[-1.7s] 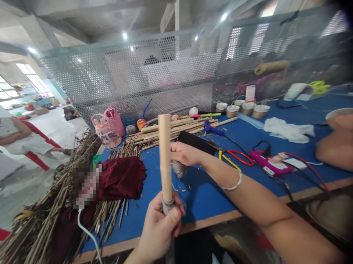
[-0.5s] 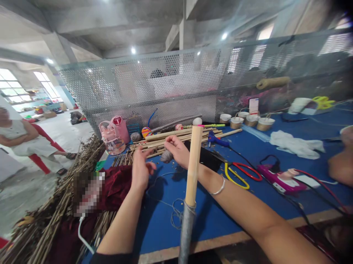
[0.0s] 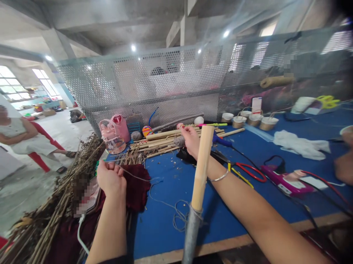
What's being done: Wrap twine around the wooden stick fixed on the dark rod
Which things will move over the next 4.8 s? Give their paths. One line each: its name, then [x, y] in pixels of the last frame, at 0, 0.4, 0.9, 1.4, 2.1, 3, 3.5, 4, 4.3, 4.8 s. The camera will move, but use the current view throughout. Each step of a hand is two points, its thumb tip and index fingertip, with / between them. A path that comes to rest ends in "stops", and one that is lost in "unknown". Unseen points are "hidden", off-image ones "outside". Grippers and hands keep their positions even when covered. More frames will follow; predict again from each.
small ball of gray twine: [180, 142] [165, 165] [168, 156] [179, 145] [191, 132] [177, 145] [168, 153] [222, 125] [200, 138] [157, 163]
left hand: [109, 157]/[109, 165] [154, 157]/[161, 162] [140, 154]/[152, 155] [146, 157]/[144, 159] [128, 157]/[127, 169] [150, 167]/[139, 151] [150, 159]/[148, 174] [131, 160]/[127, 173] [135, 159]/[130, 168] [150, 156]/[164, 161]
right hand: [180, 128]/[183, 132] [159, 148]/[160, 147] [167, 138]/[168, 140] [210, 112]/[209, 113] [195, 118]/[196, 118] [206, 117]/[207, 117] [165, 137]/[165, 137] [215, 114]/[213, 116] [213, 116]/[213, 116] [155, 147]/[156, 148]

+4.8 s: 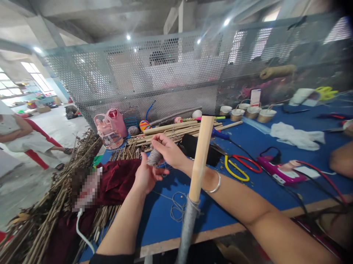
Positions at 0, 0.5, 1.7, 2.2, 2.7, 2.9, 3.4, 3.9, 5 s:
small ball of gray twine: [154, 157] [194, 118] hidden [187, 130] [169, 149] [161, 159] [157, 158] [149, 149] [140, 153]
left hand: [147, 150]/[161, 154] [116, 155]/[111, 169] [143, 157]/[136, 172] [127, 155]/[121, 171] [153, 157]/[149, 150] [163, 163]/[155, 150] [164, 166]/[151, 149] [146, 153]/[146, 155] [133, 151]/[135, 157]
right hand: [152, 140]/[153, 142] [200, 108]/[200, 112] unknown

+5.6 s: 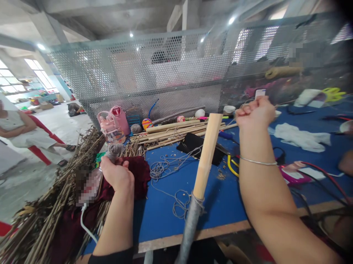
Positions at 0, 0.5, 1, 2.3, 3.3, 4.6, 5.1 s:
wooden stick partly wrapped in gray twine: [197, 199] [197, 199] [197, 199] [177, 223] [173, 222] [180, 249] [178, 233]
small ball of gray twine: [148, 150] [152, 149] [172, 119] hidden hidden hidden hidden
right hand: [256, 100]/[255, 102] [167, 147]/[159, 131] [171, 122]/[172, 118] [174, 215]/[171, 205] [192, 205]/[192, 205] [190, 179]/[192, 183] [177, 203]/[171, 198]

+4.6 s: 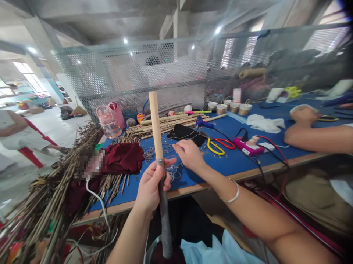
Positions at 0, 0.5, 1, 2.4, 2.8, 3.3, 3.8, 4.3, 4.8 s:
wooden stick partly wrapped in gray twine: [162, 176] [162, 173] [166, 172] [157, 170] [156, 170] [157, 169] [155, 169] [157, 168] [162, 170]
left hand: [163, 165]/[169, 163] [165, 161]/[169, 163] [169, 161]/[172, 163] [158, 163]/[154, 163] [157, 164]/[154, 164] [158, 165]/[155, 165] [157, 164]/[154, 164] [158, 165]/[155, 165] [160, 163]/[164, 164]
right hand: [173, 147]/[175, 151] [161, 154]/[158, 155] [160, 159]/[160, 154] [162, 151]/[162, 157] [163, 151]/[162, 156] [164, 149]/[164, 153] [164, 158]/[163, 162] [164, 150]/[162, 154] [164, 154]/[160, 155]

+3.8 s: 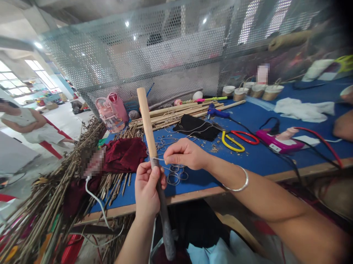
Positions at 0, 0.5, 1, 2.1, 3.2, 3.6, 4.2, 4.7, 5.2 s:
wooden stick partly wrapped in gray twine: [157, 172] [158, 170] [165, 173] [166, 175] [167, 173] [167, 176] [165, 173] [167, 171] [168, 169]
left hand: [158, 167]/[154, 166] [159, 168]/[155, 168] [161, 166]/[166, 165] [170, 162]/[170, 162] [172, 164]/[161, 159] [170, 164]/[168, 160] [163, 162]/[166, 164] [168, 159]/[171, 160] [171, 158]/[170, 157]
right hand: [165, 160]/[166, 165] [166, 149]/[165, 153] [166, 155]/[162, 154] [168, 157]/[164, 154] [167, 153]/[161, 153] [166, 158]/[162, 154] [166, 157]/[161, 155] [168, 156]/[163, 156] [169, 155]/[166, 150]

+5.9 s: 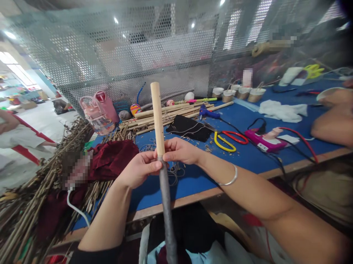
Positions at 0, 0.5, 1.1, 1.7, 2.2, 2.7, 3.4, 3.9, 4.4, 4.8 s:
wooden stick partly wrapped in gray twine: [163, 169] [164, 174] [169, 164] [171, 158] [174, 158] [167, 163] [171, 165] [170, 167] [173, 167] [174, 169]
left hand: [165, 166]/[166, 164] [165, 168]/[170, 164] [175, 164]/[175, 163] [176, 159]/[176, 160] [177, 160]/[176, 159] [172, 165]/[172, 163] [175, 164]/[171, 166] [177, 170]/[178, 165] [179, 171]/[178, 168] [181, 176]/[181, 173]
right hand: [164, 160]/[155, 158] [165, 158]/[160, 158] [167, 151]/[164, 150] [172, 150]/[165, 151] [174, 153]/[168, 151] [163, 151]/[159, 152] [169, 154]/[162, 153] [169, 158]/[164, 155] [173, 160]/[165, 158] [173, 166]/[167, 159]

